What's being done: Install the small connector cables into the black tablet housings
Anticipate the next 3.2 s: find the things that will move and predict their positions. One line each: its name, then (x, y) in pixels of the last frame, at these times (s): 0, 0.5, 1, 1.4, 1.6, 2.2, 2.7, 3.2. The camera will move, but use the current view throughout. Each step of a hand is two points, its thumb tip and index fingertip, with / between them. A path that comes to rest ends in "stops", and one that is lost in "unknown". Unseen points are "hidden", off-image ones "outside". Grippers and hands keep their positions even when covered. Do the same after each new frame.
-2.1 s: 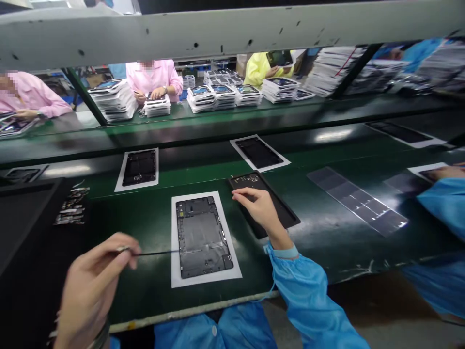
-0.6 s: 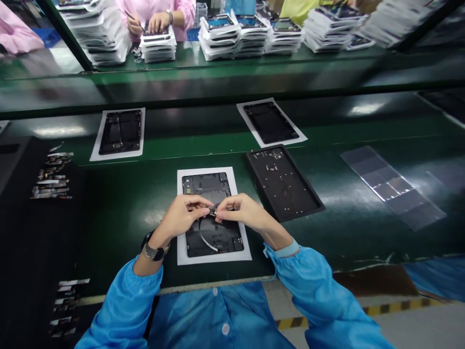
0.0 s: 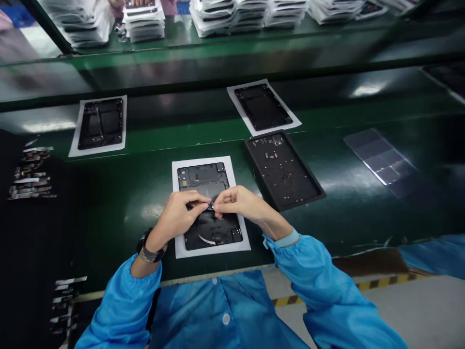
thin black connector cable: (200, 229) (198, 225) (205, 194) (187, 189) (201, 185) (223, 204) (228, 208) (228, 209)
left hand: (206, 203)/(213, 202) (209, 206)/(210, 204) (189, 195)/(187, 189) (170, 185)/(164, 163) (191, 196)/(187, 186) (221, 235)/(215, 227) (227, 240)/(219, 231) (229, 242)/(220, 234)
right hand: (212, 210)/(214, 210) (212, 211)/(213, 210) (222, 204)/(219, 200) (223, 217)/(225, 222) (226, 221)/(229, 226) (226, 237)/(228, 238) (223, 238)/(225, 239) (223, 241)/(225, 241)

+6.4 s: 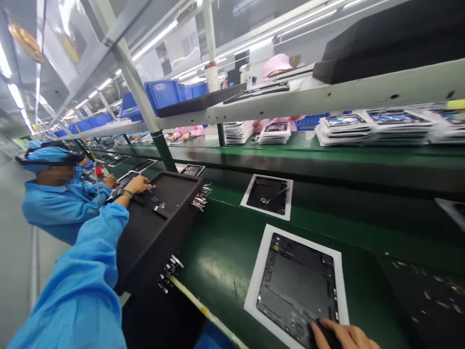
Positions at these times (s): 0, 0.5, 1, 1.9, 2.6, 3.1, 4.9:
black tablet housing on white sheet: (299, 289) (299, 289) (299, 289) (299, 289) (299, 289) (299, 289) (286, 200)
thin black connector cable: (151, 192) (182, 219) (239, 268) (321, 301) (325, 304) (324, 301) hidden

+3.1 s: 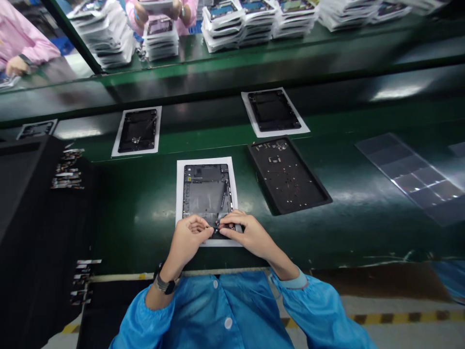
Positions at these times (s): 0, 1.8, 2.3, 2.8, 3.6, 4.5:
black tablet housing on white sheet: (207, 198) (192, 128) (185, 126) stops
large black foam tray: (18, 194) (18, 194) (18, 194) outside hidden outside
panel of small connector boards with cables: hidden hidden hidden (18, 182) outside (158, 215)
left hand: (217, 230)/(209, 229) (183, 89)/(180, 85) (17, 242)/outside outside outside (29, 273)/(20, 251)

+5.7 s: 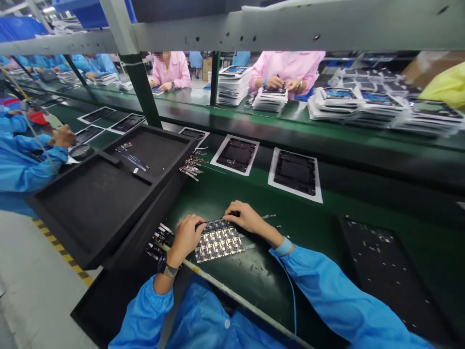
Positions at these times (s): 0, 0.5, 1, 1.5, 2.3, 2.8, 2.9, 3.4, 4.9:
narrow strip of connector boards: (215, 225) (216, 219) (215, 218) (220, 217) (220, 218) (221, 219) (221, 219) (210, 218) hidden
left hand: (205, 223)/(206, 228) (209, 214)/(210, 218) (208, 213)/(210, 219) (212, 211)/(214, 217) (214, 211)/(215, 216) (219, 211)/(218, 217) (219, 210)/(219, 218) (196, 216)/(196, 224) (222, 176)/(216, 170)

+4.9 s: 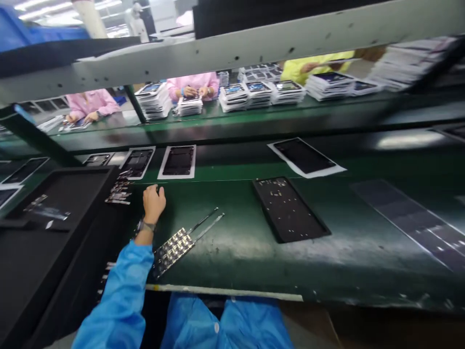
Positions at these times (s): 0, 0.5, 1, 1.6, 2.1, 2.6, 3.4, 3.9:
black tablet housing on white sheet: (178, 161) (178, 161) (180, 162) (222, 196) (214, 223) stops
panel of small connector boards with cables: (173, 250) (173, 250) (173, 250) (147, 246) (145, 251) (152, 248) (152, 239) (147, 243)

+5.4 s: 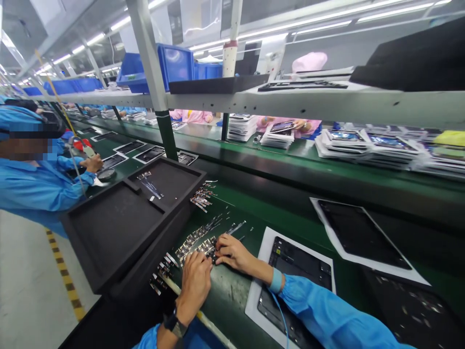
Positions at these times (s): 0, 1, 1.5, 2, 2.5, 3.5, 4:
panel of small connector boards with cables: (206, 249) (205, 248) (204, 249) (204, 249) (200, 248) (195, 252) (193, 254)
left hand: (208, 261)/(213, 266) (212, 259)/(218, 260) (213, 259)/(219, 264) (215, 260)/(219, 264) (209, 261)/(211, 271) (191, 275)/(197, 272) (192, 274)/(196, 274)
right hand: (215, 265)/(215, 259) (219, 260)/(217, 256) (220, 261)/(217, 259) (219, 259)/(218, 258) (211, 265)/(209, 261) (201, 268)/(202, 270) (199, 266)/(202, 268)

